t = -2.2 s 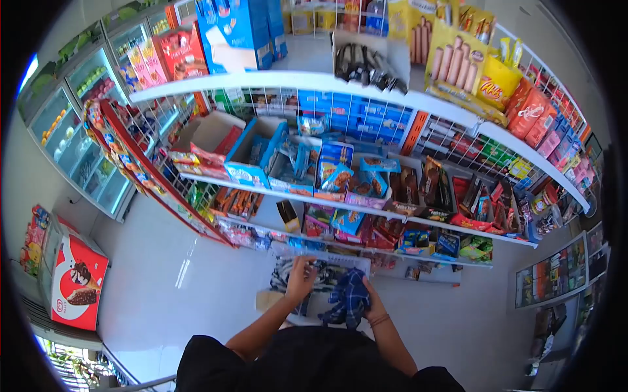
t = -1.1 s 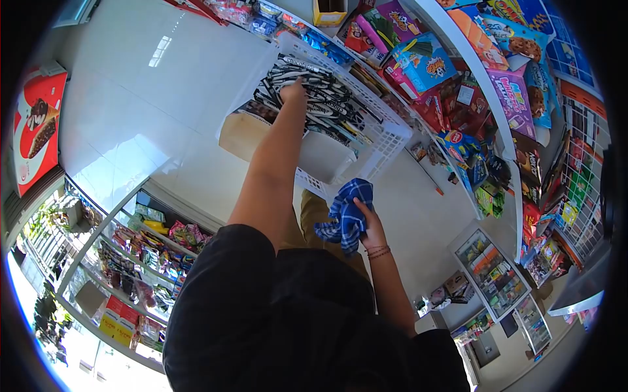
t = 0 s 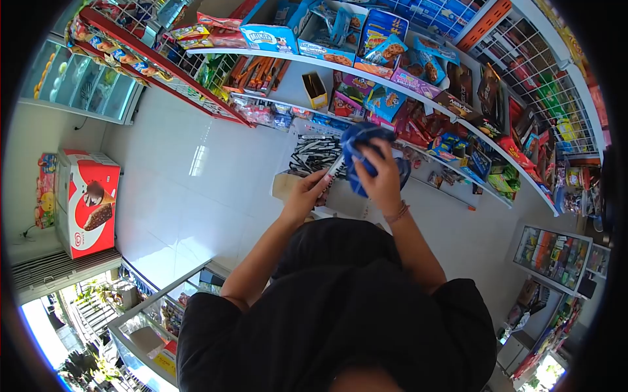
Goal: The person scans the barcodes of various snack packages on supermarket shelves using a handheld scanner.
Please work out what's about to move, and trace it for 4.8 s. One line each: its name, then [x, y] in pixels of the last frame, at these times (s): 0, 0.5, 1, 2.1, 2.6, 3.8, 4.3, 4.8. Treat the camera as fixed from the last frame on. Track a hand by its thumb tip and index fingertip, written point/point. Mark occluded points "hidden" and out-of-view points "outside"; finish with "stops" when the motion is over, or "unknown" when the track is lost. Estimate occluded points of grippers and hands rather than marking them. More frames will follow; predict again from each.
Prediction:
blue plaid cloth: [367, 152] [363, 166] [374, 166] [409, 167] [410, 164] [425, 162] [447, 162] [441, 182]
black-and-white Chocolatos wafer stick: [333, 173] [354, 134] [371, 131] [380, 173] [379, 183] [401, 159] stops
left hand: [327, 176]/[334, 174] [330, 161]/[338, 158] [343, 154]/[354, 152] [377, 174]/[384, 160] [371, 183]/[377, 161] [378, 173]/[392, 180] [371, 166]/[387, 171] [364, 158]/[373, 176]
right hand: [358, 162]/[360, 149] [353, 178]/[354, 166] [369, 176]/[373, 163] [400, 182]/[403, 165] [401, 178]/[404, 164] [431, 163]/[437, 152] [460, 151]/[453, 151] [445, 155]/[445, 119]

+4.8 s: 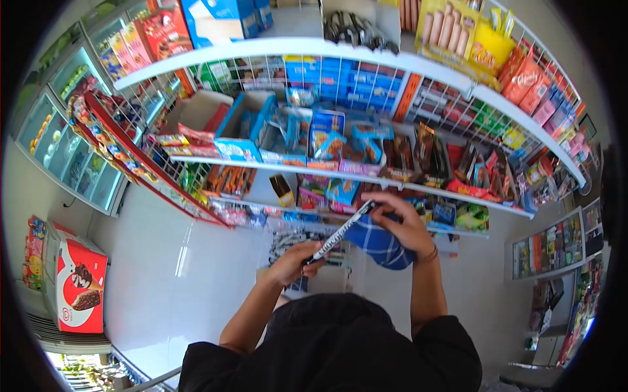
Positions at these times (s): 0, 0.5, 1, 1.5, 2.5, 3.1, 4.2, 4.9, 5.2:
blue plaid cloth: [378, 242] [376, 243] [456, 120] [388, 86] [393, 97] [390, 115] [345, 271] [342, 283] [359, 265]
black-and-white Chocolatos wafer stick: [339, 234] [323, 230] [419, 41] [374, 24] [369, 22] [370, 24] hidden hidden hidden
left hand: [317, 241]/[328, 253] [290, 225]/[306, 239] [286, 246]/[308, 243] [282, 247]/[303, 242] [301, 256]/[317, 252] [302, 261]/[314, 254] [333, 273]/[336, 266] [307, 249]/[307, 255] [313, 270]/[319, 269]
right hand: [376, 221]/[369, 195] [381, 216]/[375, 206] [490, 107]/[492, 95] [396, 52]/[397, 30] [384, 58]/[383, 44] [394, 77]/[395, 63] [347, 257]/[348, 258] [344, 269]/[345, 273] [368, 246]/[360, 250]

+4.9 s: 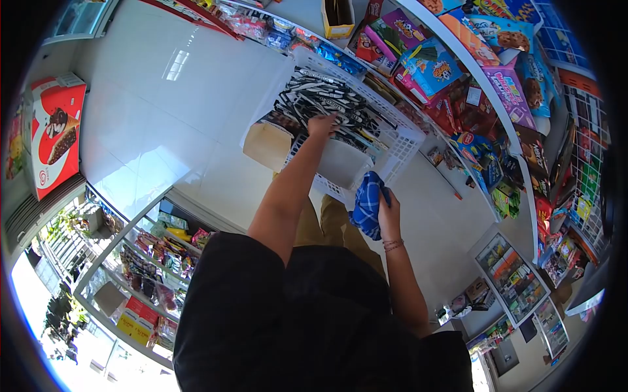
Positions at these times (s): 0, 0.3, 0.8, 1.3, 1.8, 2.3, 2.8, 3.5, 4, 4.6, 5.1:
blue plaid cloth: [368, 205] [403, 198] [379, 212] [450, 229] [463, 240] [415, 255] [422, 267] [432, 311] [448, 313] [455, 307] [443, 303]
black-and-white Chocolatos wafer stick: [333, 124] [345, 160] [395, 206] [397, 246] [427, 245] [424, 243] [443, 248] [479, 293] [509, 298] [514, 303] [565, 318]
left hand: [337, 114]/[333, 120] [341, 174]/[348, 173] [355, 233]/[352, 236] [361, 262]/[368, 255] [376, 261]/[388, 235] [372, 273]/[384, 246] [382, 282]/[392, 257] [473, 324]/[477, 301] [499, 328]/[518, 311] [522, 306]/[537, 279] unknown
right hand: [381, 189]/[378, 191] [431, 186]/[415, 177] [402, 222]/[394, 191] [486, 224]/[476, 203] [501, 238]/[496, 218] [437, 250]/[435, 228] [443, 266]/[442, 238] [426, 320]/[431, 288] [442, 324]/[454, 293] [451, 318]/[463, 282] [467, 288]/[489, 266]

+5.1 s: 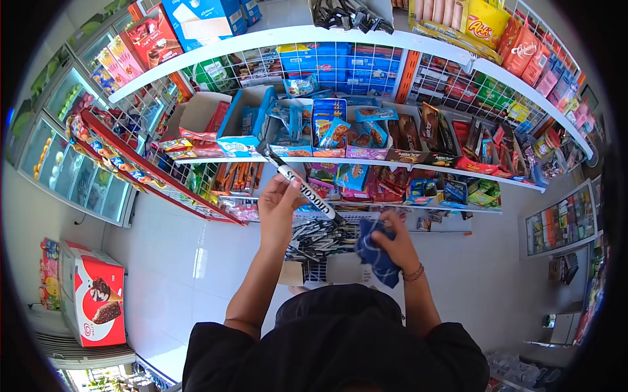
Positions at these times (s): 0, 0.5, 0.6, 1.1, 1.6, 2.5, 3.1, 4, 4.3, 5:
blue plaid cloth: [377, 251] [356, 234] [357, 222] [408, 105] [443, 114] [387, 79] [378, 213] [386, 270] [387, 259] [337, 238]
black-and-white Chocolatos wafer stick: [301, 186] [325, 154] [334, 144] [386, 6] [403, 23] [362, 4] hidden hidden hidden hidden
black-and-white Chocolatos wafer stick: hidden hidden hidden hidden hidden hidden hidden [318, 236] [328, 245] [336, 232]
left hand: [294, 179]/[295, 177] [311, 142]/[316, 138] [320, 129]/[327, 124] [365, 34]/[380, 33] [293, 4]/outside [314, 2]/outside [293, 110]/[278, 91] [326, 231]/[327, 235] [329, 243]/[331, 246] [335, 258]/[334, 252]
right hand: [372, 232]/[379, 217] [356, 218]/[366, 192] [357, 209]/[369, 183] [425, 68]/[437, 42] [459, 67]/[464, 43] [383, 42]/[393, 18] [387, 186]/[380, 185] [394, 245]/[385, 252] [396, 234]/[386, 240] [342, 239]/[338, 230]

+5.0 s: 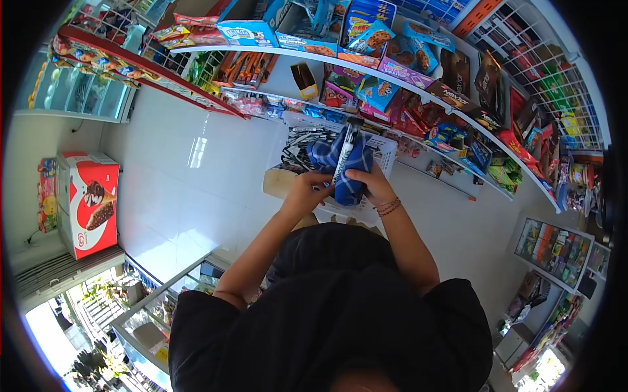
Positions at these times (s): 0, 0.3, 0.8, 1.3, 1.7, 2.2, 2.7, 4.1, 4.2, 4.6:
blue plaid cloth: [343, 166] [360, 161] [410, 155] [365, 177] [366, 208] [371, 217] [375, 220] [391, 199] [390, 198] [432, 196]
black-and-white Chocolatos wafer stick: [343, 157] [366, 160] [333, 155] [369, 174] [370, 182] [368, 182] [387, 174] [349, 140] [345, 140] [369, 130]
left hand: [335, 189]/[335, 181] [343, 197]/[342, 190] [320, 188]/[324, 184] [329, 190]/[333, 183] [367, 168]/[372, 158] [362, 140]/[365, 133] [386, 171]/[389, 156] [328, 123]/[325, 115] [320, 118]/[316, 113] [336, 105]/[338, 107]
right hand: [349, 170]/[347, 155] [368, 164]/[369, 149] [444, 144]/[429, 133] [373, 173]/[371, 151] [372, 207]/[368, 172] [378, 222]/[372, 181] [391, 218]/[373, 184] [385, 202]/[391, 183] [387, 199]/[396, 179] [412, 211]/[456, 185]

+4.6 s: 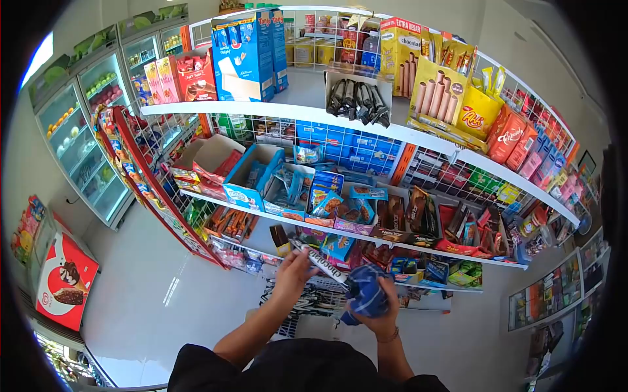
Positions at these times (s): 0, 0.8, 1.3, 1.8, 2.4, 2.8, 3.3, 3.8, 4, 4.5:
blue plaid cloth: [365, 292] [399, 168] [356, 113] [399, 219] [379, 275] [341, 303] [338, 316] [345, 293] [327, 280] [312, 301]
black-and-white Chocolatos wafer stick: [322, 263] [359, 121] hidden hidden hidden hidden hidden hidden hidden hidden
black-and-white Chocolatos wafer stick: hidden hidden hidden hidden hidden hidden hidden [285, 285] [303, 295] [297, 280]
left hand: [303, 251]/[304, 252] [366, 147]/[368, 123] [321, 133]/[327, 119] [345, 97]/[318, 63] [295, 247]/[294, 240] [293, 296]/[294, 290] [287, 285]/[288, 280] [283, 287]/[281, 280] [290, 289]/[292, 279] [299, 290]/[300, 280]
right hand: [355, 305]/[377, 281] [381, 184]/[411, 168] [351, 121]/[363, 92] [388, 226]/[412, 205] [374, 276]/[391, 263] [337, 304]/[344, 290] [334, 318]/[338, 306] [354, 275]/[353, 274] [335, 266]/[334, 259] [303, 301]/[309, 279]

